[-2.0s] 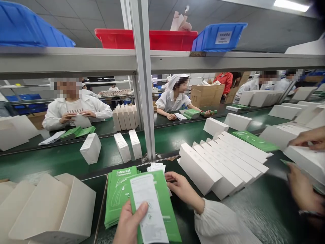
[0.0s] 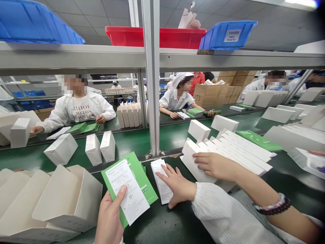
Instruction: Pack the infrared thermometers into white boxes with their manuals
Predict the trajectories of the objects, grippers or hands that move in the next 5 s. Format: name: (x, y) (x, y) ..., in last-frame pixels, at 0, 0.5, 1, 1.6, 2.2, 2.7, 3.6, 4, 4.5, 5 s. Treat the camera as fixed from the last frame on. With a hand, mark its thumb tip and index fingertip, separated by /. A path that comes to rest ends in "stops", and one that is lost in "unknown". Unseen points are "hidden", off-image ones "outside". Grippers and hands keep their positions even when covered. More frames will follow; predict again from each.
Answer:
green manual with white leaflet: (129, 188) (132, 191) (134, 192) (135, 192) (137, 195) (140, 195) (162, 192) stops
pile of white leaflets: (162, 181) (160, 176) (162, 178) (162, 178) (162, 179) (162, 180) (157, 169) (155, 165) stops
left hand: (128, 185)/(122, 175) (130, 187)/(124, 178) (132, 188)/(126, 177) (131, 187)/(126, 177) (133, 188)/(128, 179) (136, 189)/(131, 180) (156, 187)/(156, 182) (155, 191)/(155, 184) (154, 193)/(154, 185) (155, 194)/(153, 187)
right hand: (169, 210)/(156, 172) (166, 200)/(155, 174) (153, 183)/(150, 161) (155, 181)/(150, 160) (152, 176)/(150, 160) (153, 168)/(152, 161) (173, 171)/(173, 167) (173, 172)/(173, 169) stops

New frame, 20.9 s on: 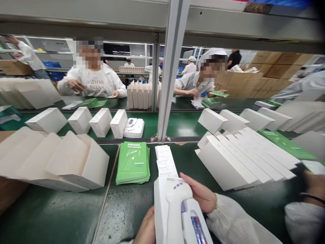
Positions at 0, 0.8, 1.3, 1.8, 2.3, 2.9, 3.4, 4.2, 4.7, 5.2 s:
infrared thermometer in white tray: (180, 214) (172, 179) (176, 165) (169, 156) (171, 172) hidden hidden hidden hidden hidden
white cardboard box: (84, 161) (84, 161) (119, 186) (159, 216) (164, 216) (168, 222) (178, 226) outside outside outside
left hand: (166, 205)/(171, 202) (94, 174)/(85, 173) unknown
right hand: (179, 174)/(166, 180) (182, 154)/(171, 158) (189, 144)/(179, 146) (182, 135)/(176, 138) (176, 148)/(170, 151) (186, 196)/(181, 172) (193, 209)/(190, 214) (193, 212)/(186, 208) (201, 230)/(189, 211) (194, 226)/(185, 210)

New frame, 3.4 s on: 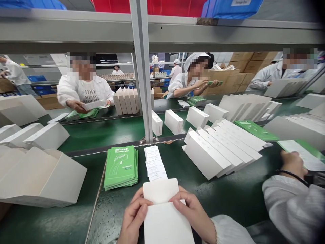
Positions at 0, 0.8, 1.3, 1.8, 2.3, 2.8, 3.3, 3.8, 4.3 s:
white cardboard box: (167, 222) (169, 240) (168, 242) (167, 243) (166, 236) (112, 160) (110, 135) (125, 114) (131, 124)
left hand: (147, 203)/(152, 207) (155, 209)/(162, 202) (154, 223)/(160, 206) (149, 206)/(158, 204) (151, 226)/(155, 208) (104, 163)/(94, 149) (98, 144)/(108, 139) (123, 108)/(116, 102) (136, 117)/(133, 117)
right hand: (174, 202)/(173, 207) (173, 204)/(167, 202) (178, 218)/(169, 203) (173, 217)/(167, 203) (174, 219)/(169, 209) (173, 169)/(171, 158) (140, 169)/(140, 147) (153, 171)/(148, 162) (164, 176)/(159, 167)

